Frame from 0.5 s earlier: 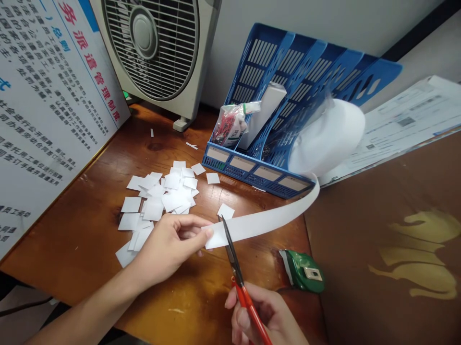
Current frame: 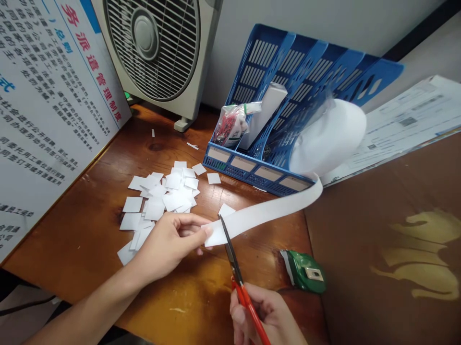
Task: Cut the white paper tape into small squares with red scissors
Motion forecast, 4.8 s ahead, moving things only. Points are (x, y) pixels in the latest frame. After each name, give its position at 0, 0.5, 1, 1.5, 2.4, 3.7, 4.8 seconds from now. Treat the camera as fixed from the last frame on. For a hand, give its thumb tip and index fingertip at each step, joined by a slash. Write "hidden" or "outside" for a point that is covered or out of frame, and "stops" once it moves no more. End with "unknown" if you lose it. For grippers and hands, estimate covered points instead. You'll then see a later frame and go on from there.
long white paper tape: (268, 211) (294, 229) (294, 225) (282, 212) (286, 230) hidden (353, 192)
small white paper square: (215, 234) (184, 199) (178, 186) (239, 246) (245, 262) (189, 251) (231, 219)
left hand: (220, 231)/(222, 231) (181, 197)/(178, 205) (171, 190)/(174, 195) (235, 242)/(224, 248) (242, 249)/(236, 225) (185, 241)/(186, 230) (225, 214)/(234, 207)

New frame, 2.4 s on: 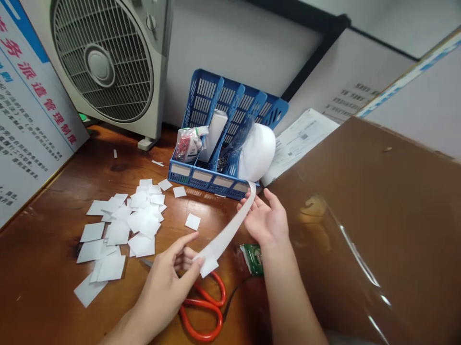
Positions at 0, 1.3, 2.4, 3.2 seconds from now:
long white paper tape: (230, 230) (320, 175) (231, 199) (243, 240)
small white paper square: (208, 265) (154, 268) (186, 229) (188, 244)
left hand: (204, 254)/(200, 234) (148, 259)/(152, 248) (181, 226)/(188, 218) (186, 237)/(189, 232)
right hand: (262, 190)/(251, 189) outside/(371, 59) (240, 236)/(228, 232) (198, 237)/(190, 241)

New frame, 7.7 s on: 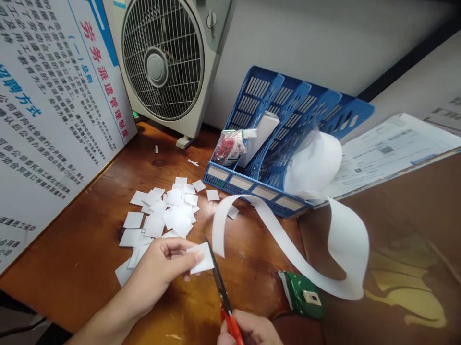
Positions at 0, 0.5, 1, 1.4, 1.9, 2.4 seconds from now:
long white paper tape: (310, 270) (310, 270) (310, 270) (309, 271) (316, 270) (329, 273)
small white paper square: (201, 258) (165, 220) (172, 213) (170, 208) (178, 212) (215, 253)
left hand: (206, 254)/(207, 262) (167, 217)/(162, 224) (170, 219)/(165, 239) (169, 212)/(171, 210) (178, 212)/(177, 211) (216, 258)/(208, 259)

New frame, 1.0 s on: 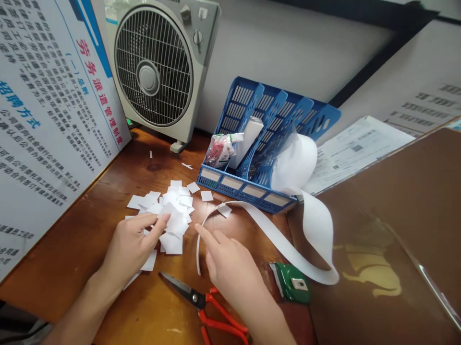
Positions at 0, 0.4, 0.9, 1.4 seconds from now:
long white paper tape: (295, 257) (294, 258) (300, 258) (308, 257)
small white paper square: (170, 214) (167, 209) (175, 212) (211, 248)
left hand: (168, 219)/(164, 238) (166, 213)/(169, 211) (175, 212)/(174, 211) (212, 253)/(205, 254)
right hand: (215, 252)/(196, 228) (216, 242)/(213, 249) (230, 236)/(225, 240) (228, 252)/(231, 263)

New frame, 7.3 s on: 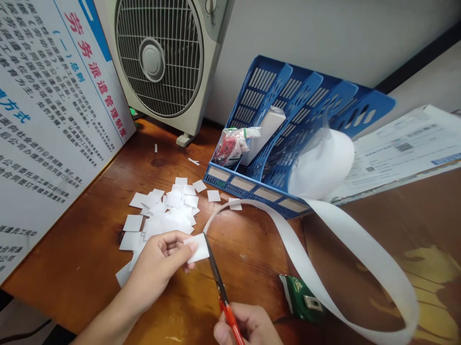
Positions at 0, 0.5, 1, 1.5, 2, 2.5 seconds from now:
long white paper tape: (328, 299) (328, 299) (347, 336) (358, 306) (343, 293) (345, 297)
small white paper square: (197, 248) (175, 222) (171, 209) (223, 267) (226, 276) (225, 281)
left hand: (200, 242)/(198, 252) (178, 220)/(174, 228) (171, 213)/(173, 221) (225, 271)/(208, 259) (230, 274)/(225, 269) (229, 279)/(227, 268)

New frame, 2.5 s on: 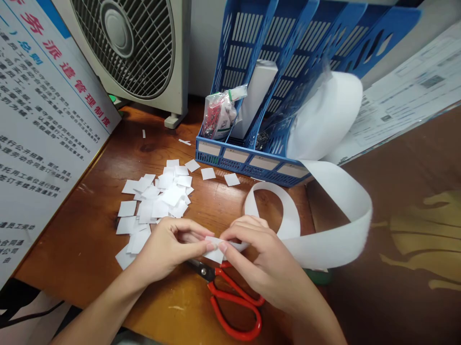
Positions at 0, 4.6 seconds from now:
red-handled scissors: (220, 286) (203, 273)
long white paper tape: (331, 247) (304, 239)
small white paper square: (215, 251) (158, 196)
left hand: (219, 249)/(217, 239) (156, 196)/(156, 196)
right hand: (220, 242)/(222, 254) (220, 275)/(217, 274)

